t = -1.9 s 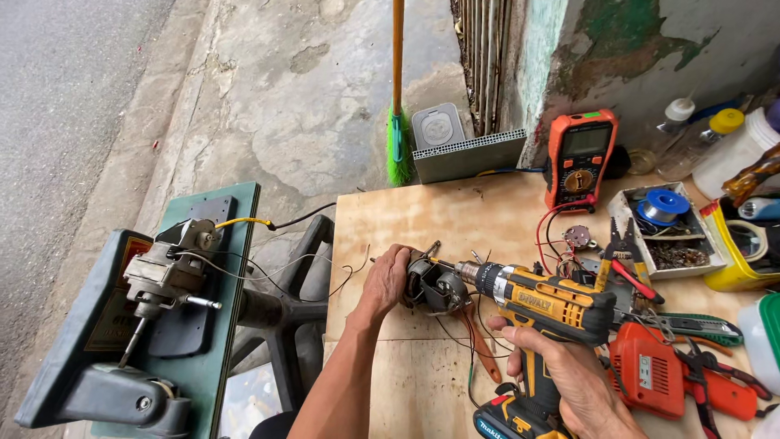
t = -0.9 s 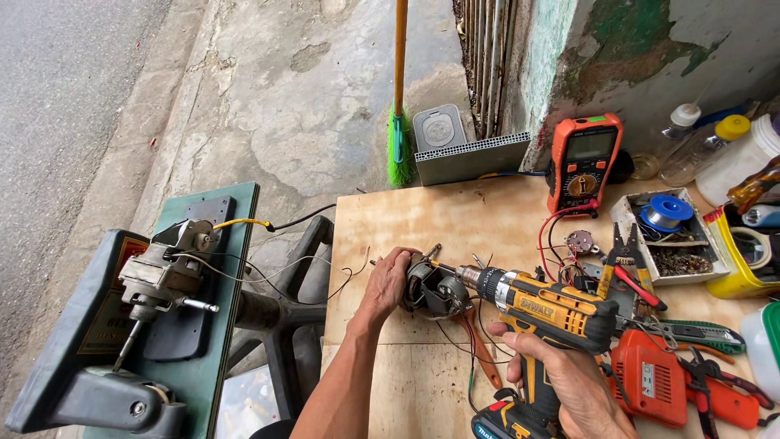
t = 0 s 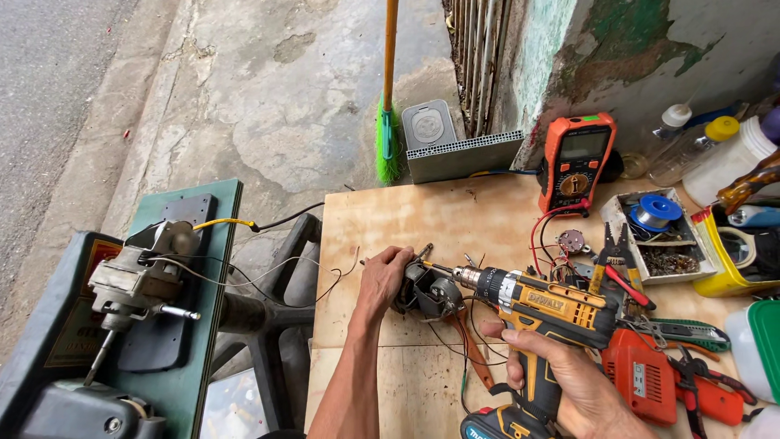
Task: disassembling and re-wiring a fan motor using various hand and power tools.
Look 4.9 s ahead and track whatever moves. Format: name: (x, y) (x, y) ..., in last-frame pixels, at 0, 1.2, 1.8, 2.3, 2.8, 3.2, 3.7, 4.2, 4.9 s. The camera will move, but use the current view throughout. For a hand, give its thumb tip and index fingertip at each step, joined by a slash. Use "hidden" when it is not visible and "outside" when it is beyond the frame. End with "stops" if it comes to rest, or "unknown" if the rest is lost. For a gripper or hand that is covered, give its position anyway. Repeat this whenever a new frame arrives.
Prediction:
yellow and black cordless drill: (548, 327) (552, 325) (550, 328) (542, 321) (598, 305) (588, 292) stops
amber-handled screwdriver with angled shaft: (746, 187) (746, 187) (746, 187) (746, 187) (746, 187) (746, 187) (746, 187) outside (734, 282)
left hand: (410, 250)/(417, 264) (406, 246)/(413, 263) (408, 247)/(411, 264) (406, 246)/(413, 261) (414, 256)/(417, 272) (407, 271)/(380, 252) (402, 268)/(364, 270) (399, 268)/(370, 260) (400, 266)/(384, 260)
right hand: (507, 336)/(499, 321) (510, 326)/(487, 323) (506, 320)/(500, 330) (500, 324)/(486, 321) (561, 313)/(547, 297) (562, 292)/(563, 292) (755, 172)/outside outside (751, 269)/(762, 243)

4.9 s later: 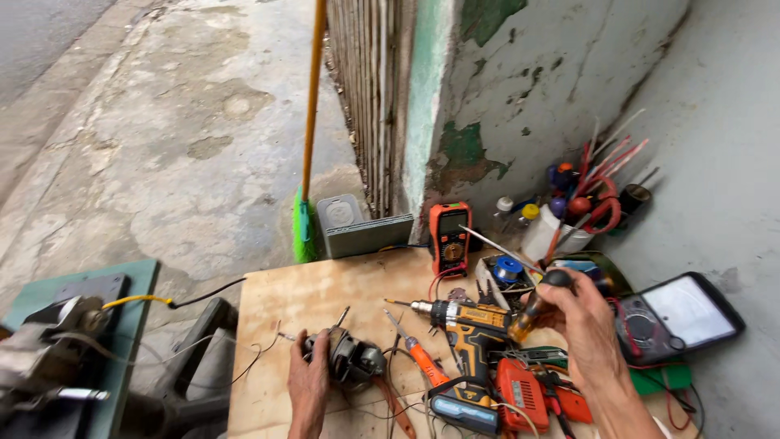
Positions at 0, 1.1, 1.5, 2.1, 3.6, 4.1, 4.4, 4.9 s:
amber-handled screwdriver with angled shaft: (540, 296) (416, 405) (413, 393) (405, 386) (402, 380) (404, 389) (401, 383) (396, 381)
left hand: (322, 330)/(305, 331) (313, 337)/(305, 331) (309, 328)/(305, 335) (305, 325)/(307, 331) (312, 324)/(312, 330) (315, 327)/(322, 330) stops
right hand: (546, 287)/(550, 273) (399, 404)/(383, 380) (385, 389)/(380, 371) (382, 379)/(373, 373) (378, 352)/(386, 357) (386, 358)/(386, 360) stops

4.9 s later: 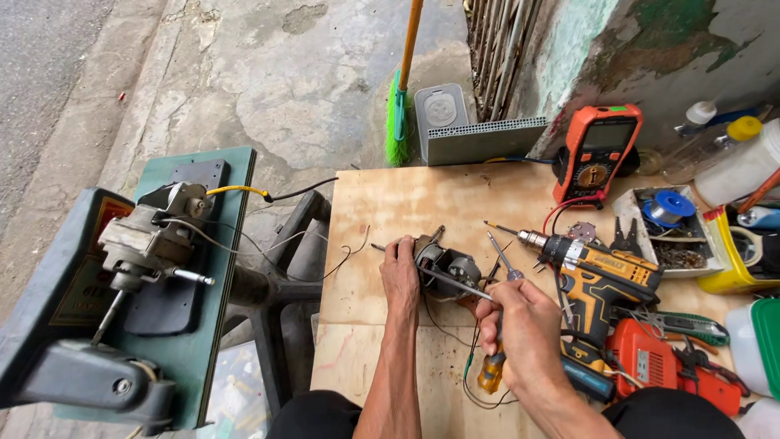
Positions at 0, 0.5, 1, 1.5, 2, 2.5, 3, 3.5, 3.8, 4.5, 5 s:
amber-handled screwdriver with angled shaft: (498, 322) (499, 325) (498, 324) (499, 325) (500, 323) (496, 320) (511, 328) (526, 358) (540, 372) (652, 325) (690, 314)
left hand: (408, 240)/(415, 244) (406, 241)/(414, 243) (403, 242)/(411, 243) (403, 242)/(412, 245) (401, 243)/(418, 245) (401, 243)/(419, 249) (404, 243)/(413, 243) (414, 244)/(414, 246) (414, 243)/(417, 250) (413, 262)/(398, 247) (441, 328)/(436, 315)
right hand: (491, 296)/(492, 303) (491, 300)/(492, 304) (493, 298)/(497, 306) (496, 297)/(498, 306) (494, 294)/(498, 303) (494, 295)/(494, 300) (499, 295)/(498, 296) (515, 322)/(512, 317) (522, 338)/(520, 331) (657, 342)/(641, 304) (517, 362)/(521, 325)

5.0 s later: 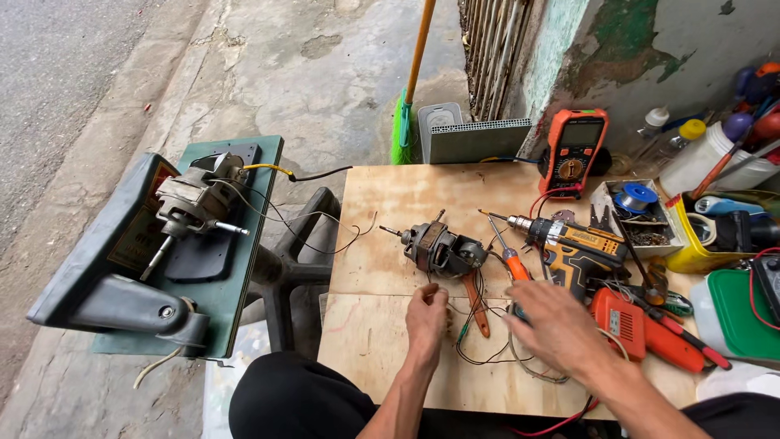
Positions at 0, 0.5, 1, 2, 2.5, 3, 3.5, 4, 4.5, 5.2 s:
thin motor lead wires: (478, 329) (500, 320) (492, 299) (493, 297) (500, 295) (497, 301) (495, 275) (500, 269) (499, 280) (512, 283)
left hand: (440, 292)/(435, 285) (498, 288)/(476, 276) (469, 257)/(474, 278) (448, 263)/(450, 271) (461, 292)/(472, 301) (473, 313)/(472, 280) (473, 271)/(476, 266) (484, 267)/(498, 255) (492, 275)/(498, 285) (503, 287)/(514, 285)
right hand: (507, 320)/(511, 291) (520, 335)/(515, 307) (503, 322)/(513, 315) (565, 258)/(565, 251) (591, 289)/(578, 286) (557, 286)/(548, 291) (559, 271)/(548, 255) (541, 256)/(537, 254) (558, 247)/(553, 247) (528, 251)/(512, 250)

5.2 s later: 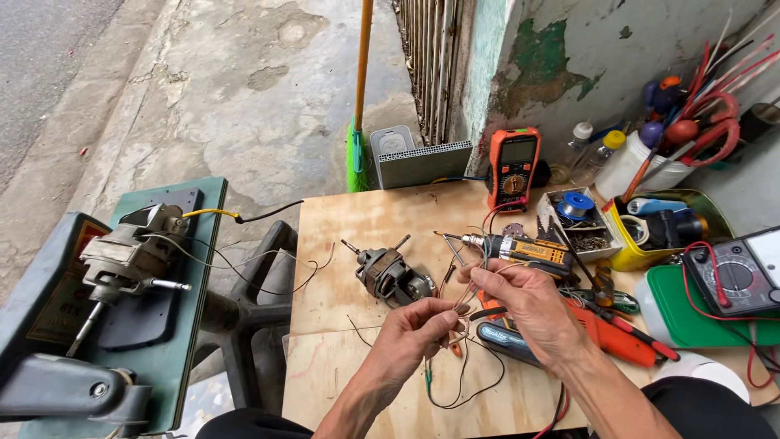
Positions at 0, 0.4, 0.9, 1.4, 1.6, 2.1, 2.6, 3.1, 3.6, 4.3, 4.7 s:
yellow and black cordless drill: (528, 259) (528, 259) (528, 259) (528, 259) (528, 259) (528, 259) (528, 264) (519, 240) (416, 203) (416, 213) (416, 213)
thin motor lead wires: (463, 307) (443, 307) (448, 296) (462, 313) (466, 326) (431, 321) (439, 316) (433, 319) (436, 315) (451, 333) (461, 338)
left hand: (455, 313)/(466, 310) (434, 315)/(450, 300) (440, 295)/(443, 296) (460, 303)/(461, 298) (473, 323)/(478, 315) (405, 275)/(412, 277) (408, 285)/(409, 281) (410, 303)/(419, 304) (422, 309)/(427, 297) (444, 309)/(455, 319) (444, 297)/(454, 304)
right hand: (473, 275)/(460, 275) (459, 284)/(459, 277) (454, 288)/(449, 283) (478, 289)/(482, 287) (483, 299)/(488, 297) (499, 315)/(489, 307) (497, 290)/(531, 299) (504, 259)/(523, 279) (404, 222)/(424, 226) (514, 224)/(510, 218) (545, 303)/(540, 290)

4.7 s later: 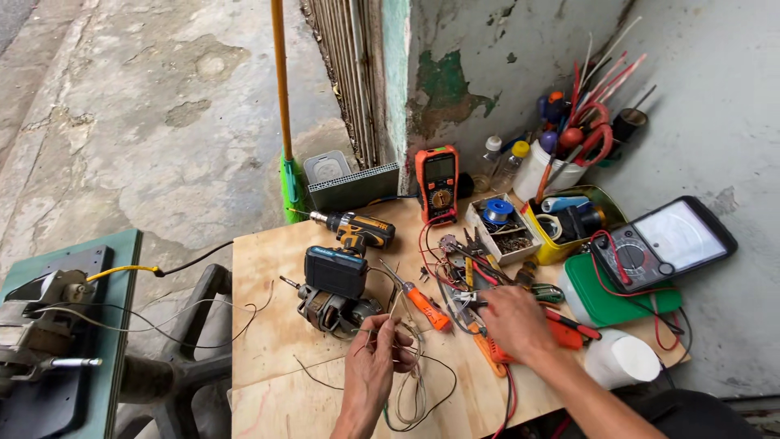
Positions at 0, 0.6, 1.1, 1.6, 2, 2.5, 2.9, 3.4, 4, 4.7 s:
yellow-handled wire stripper: (477, 256) (477, 256) (477, 256) (472, 232) (492, 208) (493, 273) (442, 306) (409, 320) (413, 331) (413, 328)
thin motor lead wires: (411, 360) (408, 352) (404, 347) (407, 349) (409, 353) (401, 351) (398, 347) (389, 343) (392, 352) (395, 354)
left hand: (389, 322)/(401, 327) (394, 320)/(403, 327) (384, 317)/(395, 317) (388, 316)/(399, 316) (387, 319)/(397, 320) (386, 316)/(401, 322) (387, 315)/(396, 314) (390, 304)/(398, 310) (394, 313)/(394, 319) (390, 310)/(394, 317)
right hand: (487, 309)/(481, 297) (493, 253)/(486, 261) (503, 274)/(496, 256) (484, 254)/(489, 246) (497, 232)/(498, 221) (504, 285)/(469, 269) (448, 324)/(445, 300) (424, 344)/(408, 320) (415, 353)/(411, 365) (409, 341)/(410, 345)

